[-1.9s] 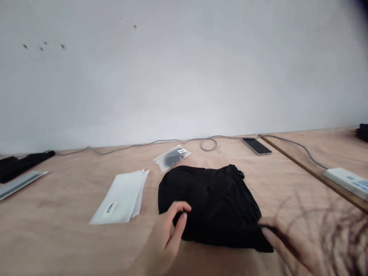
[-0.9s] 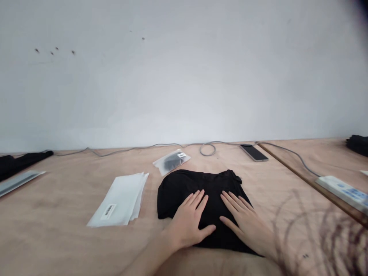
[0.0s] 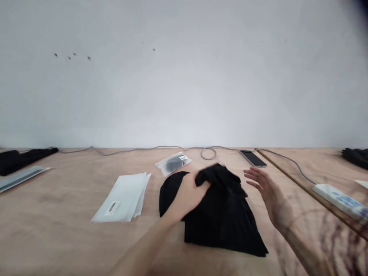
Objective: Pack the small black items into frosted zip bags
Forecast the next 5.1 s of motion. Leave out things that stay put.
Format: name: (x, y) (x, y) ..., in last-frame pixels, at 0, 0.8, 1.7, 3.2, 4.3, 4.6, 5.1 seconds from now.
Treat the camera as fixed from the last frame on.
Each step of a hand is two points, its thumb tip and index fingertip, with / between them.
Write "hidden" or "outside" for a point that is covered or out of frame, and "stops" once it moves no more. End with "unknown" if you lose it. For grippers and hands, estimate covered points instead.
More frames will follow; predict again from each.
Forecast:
black fabric garment: (219, 184) (202, 185) (210, 195) (214, 196) (212, 200) (210, 196) (214, 194)
frosted zip bag: (120, 198) (120, 198) (120, 198) (132, 182) (196, 189) (195, 187) (205, 184)
left hand: (211, 181)/(212, 174) (202, 193)/(200, 188) (195, 198)/(201, 185) (138, 186)/(138, 185) (204, 198)/(210, 195) (204, 201)/(212, 194) (213, 212)/(220, 202)
right hand: (256, 179)/(243, 170) (210, 191)/(208, 186) (216, 197)/(214, 189) (214, 202)/(213, 184) (211, 204)/(208, 203) (210, 199)/(207, 191) (218, 190)/(216, 188)

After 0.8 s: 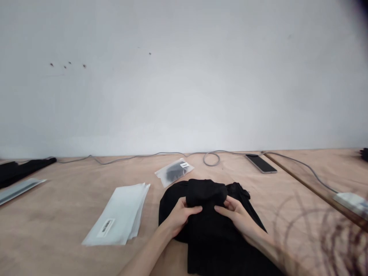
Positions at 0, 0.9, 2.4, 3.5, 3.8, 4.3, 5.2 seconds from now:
black fabric garment: (207, 199) (216, 211) (221, 211) (219, 219) (217, 214) (221, 210) (223, 208)
frosted zip bag: (115, 215) (115, 215) (129, 197) (200, 204) (198, 201) (210, 197) (218, 202)
left hand: (207, 210)/(204, 202) (199, 216)/(205, 200) (134, 202)/(134, 201) (210, 216)/(216, 211) (210, 220)/(218, 211) (221, 235)/(229, 223) (227, 248)/(238, 242)
right hand: (216, 208)/(213, 201) (223, 213)/(220, 203) (221, 220)/(219, 197) (218, 223)/(215, 223) (217, 218)/(213, 207) (225, 206)/(223, 202) (223, 208)/(225, 201)

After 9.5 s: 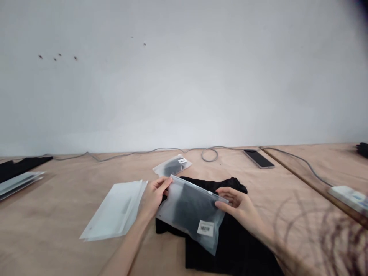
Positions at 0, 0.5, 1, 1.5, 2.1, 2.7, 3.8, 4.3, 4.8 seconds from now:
black fabric garment: (191, 211) (188, 211) (191, 213) (189, 210) (171, 163) hidden (172, 161) stops
frosted zip bag: (193, 213) (189, 213) (193, 215) (191, 212) (170, 166) hidden (171, 162) stops
black fabric garment: hidden hidden hidden hidden (214, 219) (214, 219) (222, 217) (222, 222) (217, 212)
left hand: (172, 178)/(174, 184) (174, 178)/(175, 184) (177, 179)/(178, 186) (178, 180)/(180, 184) (152, 155)/(151, 155) unknown
right hand: (216, 204)/(217, 194) (213, 211)/(214, 218) (213, 206)/(209, 193) (214, 203)/(220, 219) (214, 197)/(212, 199) (215, 198)/(212, 200) (249, 175)/(245, 176) (269, 272)/(258, 261) (253, 210)/(244, 204)

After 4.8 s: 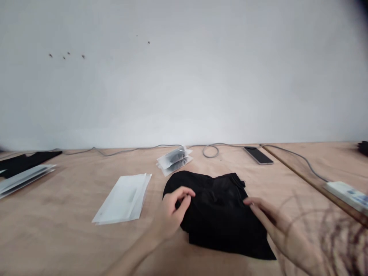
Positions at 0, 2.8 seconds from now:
black fabric garment: (216, 202) (216, 214)
left hand: (189, 196)/(195, 198) (199, 205)/(197, 194)
right hand: (249, 200)/(241, 196) (227, 204)/(229, 206)

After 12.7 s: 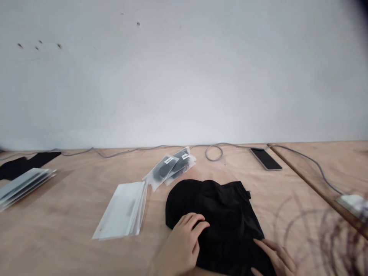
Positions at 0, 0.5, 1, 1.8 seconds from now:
black fabric garment: (221, 224) (223, 226) (217, 210) (207, 208)
left hand: (196, 241)/(214, 226) (201, 238)/(212, 234) (193, 213)/(198, 204) (193, 210)/(192, 193)

